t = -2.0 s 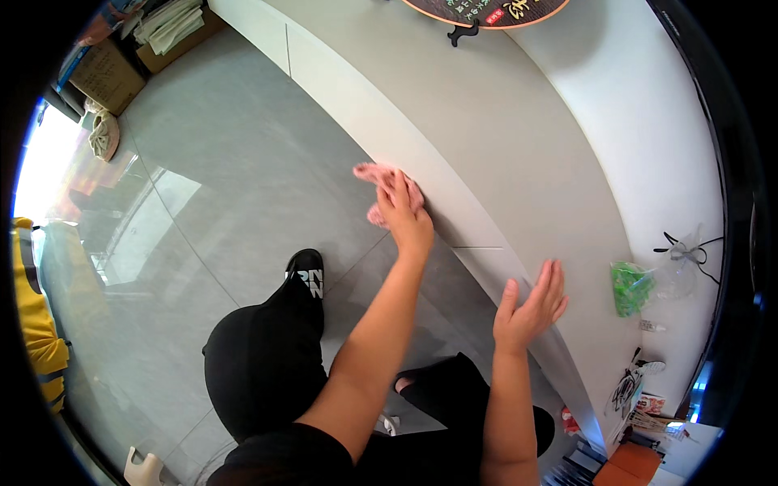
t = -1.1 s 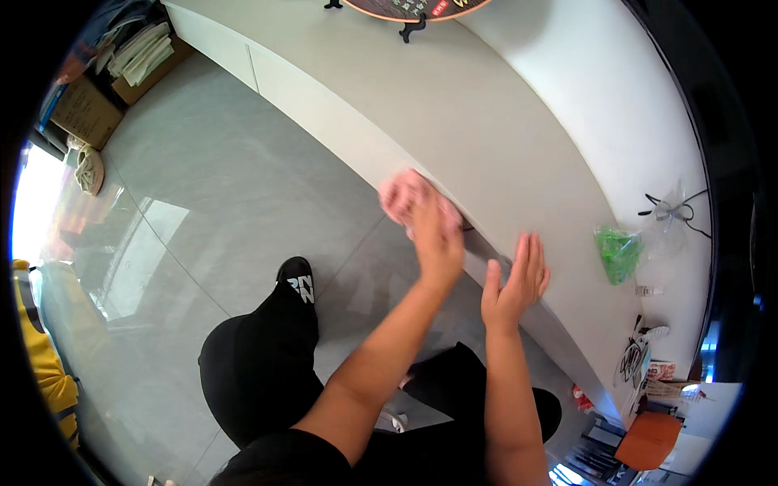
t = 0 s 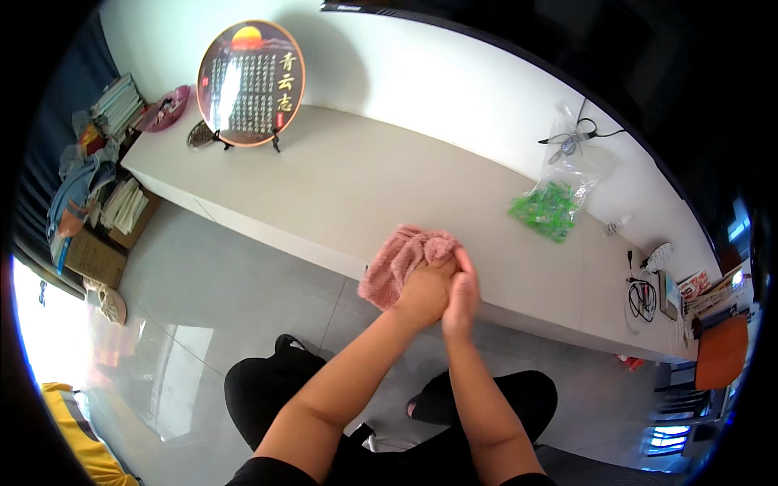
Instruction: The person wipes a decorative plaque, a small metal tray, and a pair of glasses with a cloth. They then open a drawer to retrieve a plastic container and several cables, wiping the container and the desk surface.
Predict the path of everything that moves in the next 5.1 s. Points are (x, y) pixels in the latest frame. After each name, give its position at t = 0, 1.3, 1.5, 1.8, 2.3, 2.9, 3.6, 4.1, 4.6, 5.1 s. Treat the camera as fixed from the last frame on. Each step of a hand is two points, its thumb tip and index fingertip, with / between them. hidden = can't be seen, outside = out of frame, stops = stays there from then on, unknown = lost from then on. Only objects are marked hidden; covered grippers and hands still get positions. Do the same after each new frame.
pink cloth: (401, 260) (444, 215) (491, 288) (568, 304) (539, 267) (503, 197) (582, 221) (587, 239) (547, 201) (494, 283)
clear plastic bag of green pieces: (553, 198) (553, 198) (553, 198) (553, 198) (525, 193) (436, 133) stops
left hand: (444, 281)/(449, 266) (478, 233)/(486, 225) (501, 259)/(508, 254) (526, 227)/(524, 226) (495, 188)/(491, 187) (428, 158)/(397, 133) (506, 256)/(507, 230) (490, 262)/(491, 237) (484, 261)/(485, 241) (477, 241)/(478, 225)
right hand: (465, 275)/(462, 253) (492, 265)/(496, 253) (486, 289)/(516, 259) (556, 297)/(578, 281) (510, 281)/(517, 262) (480, 209)/(481, 189) (563, 215)/(566, 208) (575, 249)/(581, 236) (529, 203)/(534, 188) (499, 303)/(488, 292)

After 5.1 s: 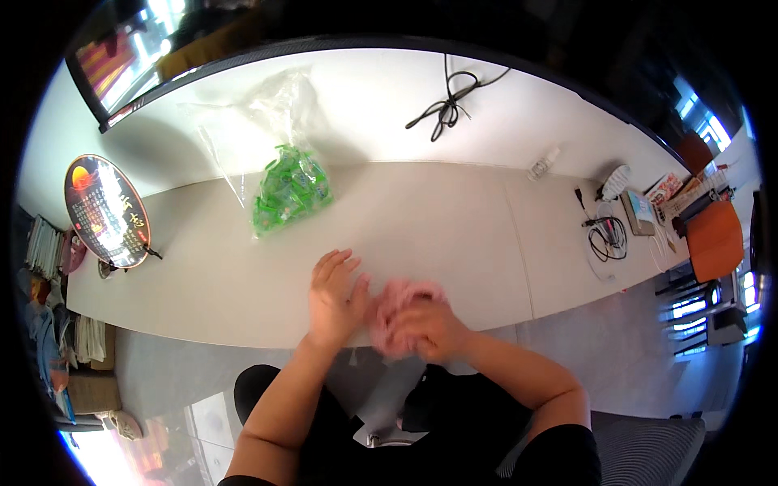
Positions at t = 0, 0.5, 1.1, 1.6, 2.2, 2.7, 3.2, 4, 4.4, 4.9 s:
pink cloth: (404, 313) (460, 233) (333, 328) (549, 307) (379, 320) (366, 341) (437, 328) (314, 342) (427, 332) (462, 311)
left hand: (365, 278)/(358, 263) (348, 276)/(345, 263) (279, 254)/(279, 245) (382, 296)/(376, 281) (339, 349)/(339, 320) (325, 351)/(337, 320) (269, 350)/(258, 346) (221, 339)/(255, 333) (283, 339)/(302, 335) (475, 339)/(460, 308)
right hand: (418, 332)/(399, 329) (461, 269)/(444, 252) (327, 349)/(309, 339) (548, 308)/(551, 294) (385, 313)/(395, 303) (367, 335)/(370, 327) (425, 322)/(457, 324) (334, 317)/(320, 313) (418, 329)/(442, 311) (458, 326)/(485, 304)

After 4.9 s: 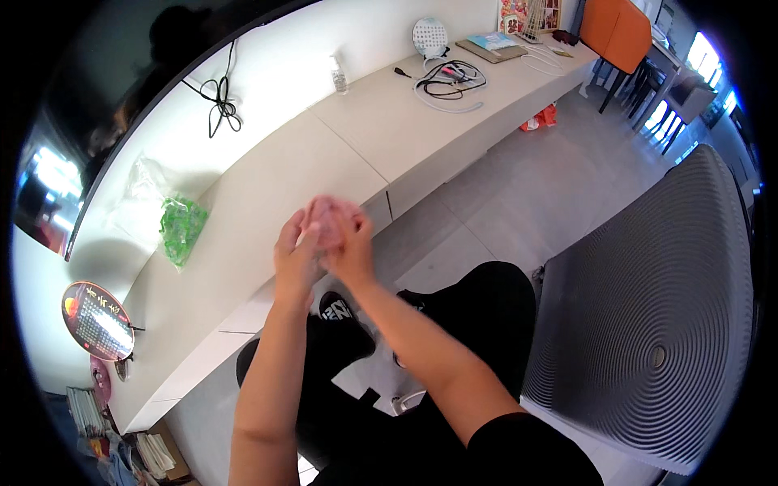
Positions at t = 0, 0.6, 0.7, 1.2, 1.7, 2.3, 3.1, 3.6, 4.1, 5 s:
pink cloth: (329, 222) (405, 144) (416, 134) (364, 149) (369, 120) (377, 96) (307, 112) (378, 185) (385, 183) (455, 123)
small clear spray bottle: (338, 77) (338, 77) (338, 77) (338, 77) (338, 77) (304, 95) (265, 131) stops
left hand: (310, 228)/(301, 217) (383, 207)/(373, 179) (385, 204)/(374, 176) (384, 207)/(376, 180) (340, 108)/(330, 110) (317, 105)/(306, 114) (270, 155)/(257, 154) (300, 185)/(294, 176) (353, 176)/(345, 167) (398, 180)/(384, 158)
right hand: (341, 237)/(341, 203) (403, 158)/(416, 137) (405, 150)/(416, 129) (364, 151)/(357, 133) (366, 133)/(359, 110) (378, 103)/(379, 80) (310, 113)/(300, 107) (384, 193)/(363, 190) (396, 174)/(381, 168) (436, 144)/(432, 126)

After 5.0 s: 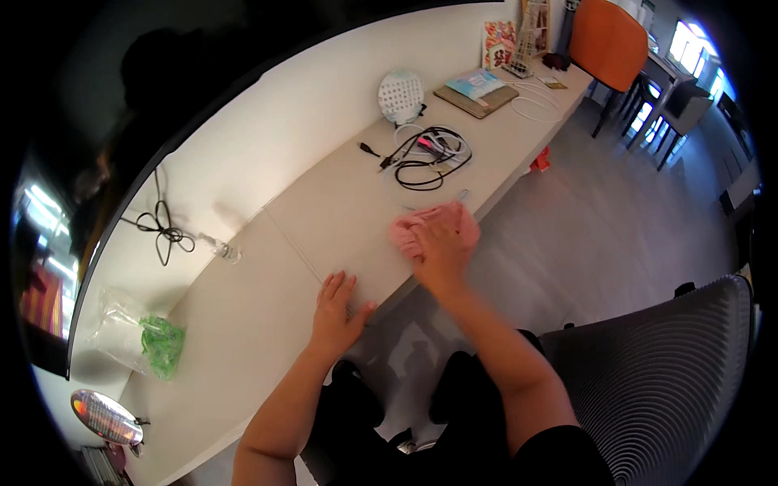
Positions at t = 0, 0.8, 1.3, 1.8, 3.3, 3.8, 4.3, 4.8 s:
pink cloth: (433, 230) (397, 294) (418, 287) (490, 203) (351, 264) (353, 254) (354, 266) (374, 249)
left hand: (369, 307)/(352, 279) (359, 310)/(371, 273) (411, 276)/(429, 244) (409, 270)/(438, 243) (359, 338)/(356, 314) (386, 299)/(359, 257) (378, 297)/(365, 257) (385, 264)/(382, 250)
right hand: (411, 258)/(405, 237) (382, 296)/(405, 278) (408, 276)/(415, 265) (488, 203)/(502, 199) (358, 281)/(354, 257) (379, 270)/(369, 245) (384, 288)/(368, 265) (402, 273)/(391, 255)

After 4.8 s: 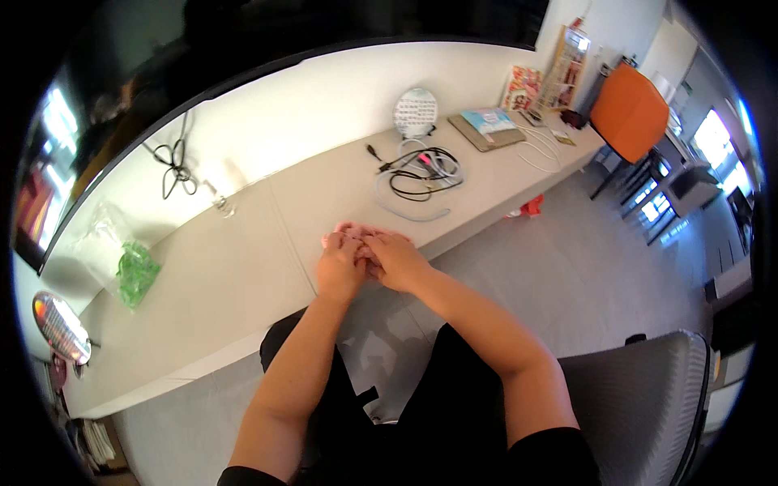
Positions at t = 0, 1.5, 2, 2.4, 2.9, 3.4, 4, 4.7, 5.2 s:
pink cloth: (353, 241) (336, 232) (304, 194) (293, 199) (308, 244) (300, 289) (267, 265) (316, 218) (316, 218)
thin black cable: hidden hidden hidden hidden hidden hidden hidden (393, 170) (386, 153)
left hand: (359, 257)/(359, 243) (358, 252)/(351, 238) (348, 288)/(328, 272) (362, 301)/(335, 283) (378, 321)/(346, 292) (370, 324)/(355, 314) (340, 278)/(326, 265) (373, 199)/(361, 198) (342, 181)/(348, 184)
right hand: (372, 269)/(367, 250) (358, 250)/(348, 225) (313, 226)/(296, 207) (310, 217)/(301, 211) (327, 258)/(309, 240) (329, 298)/(308, 292) (285, 277)/(266, 261) (433, 156)/(439, 149) (423, 138)/(425, 134)

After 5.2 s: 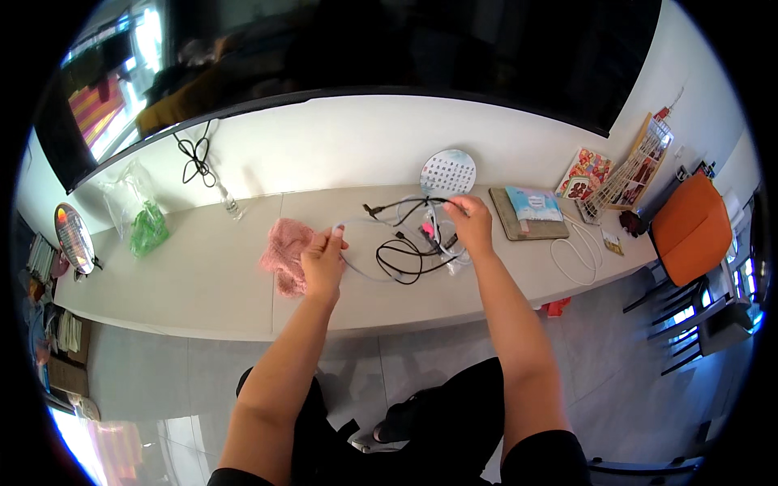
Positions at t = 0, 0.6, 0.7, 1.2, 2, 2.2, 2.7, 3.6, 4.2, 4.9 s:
light gray cable: (359, 267) (280, 194) (269, 202) (263, 204) (296, 226) (308, 224) (307, 226) (255, 242) (285, 257) (287, 254)
thick black cable: (411, 249) (455, 271) (459, 268) (450, 297) stops
thin black cable: (395, 214) (347, 271) (347, 271) (347, 271) (347, 271) (347, 271) (347, 271) (347, 271) (347, 281) (305, 203)
small clear packet with pink item: (438, 239) (363, 288) (363, 288) (363, 288) (342, 272) (342, 276) (341, 301) (431, 236) (430, 250) (430, 250)
left hand: (338, 229)/(346, 233) (204, 196)/(214, 187) (188, 197)/(197, 188) (168, 214)/(177, 203) (221, 254)/(230, 245) (256, 253)/(266, 245) (329, 229)/(336, 231) (203, 222)/(211, 216) (239, 254)/(246, 247) (249, 259)/(255, 257)
right hand: (448, 206)/(453, 202) (482, 227)/(485, 224) (491, 232)/(494, 229) (397, 244)/(401, 226) (458, 128)/(457, 124) (437, 150)/(436, 145) (366, 255)/(365, 236) (450, 252)/(453, 244) (362, 267)/(366, 263) (407, 191)/(405, 193)

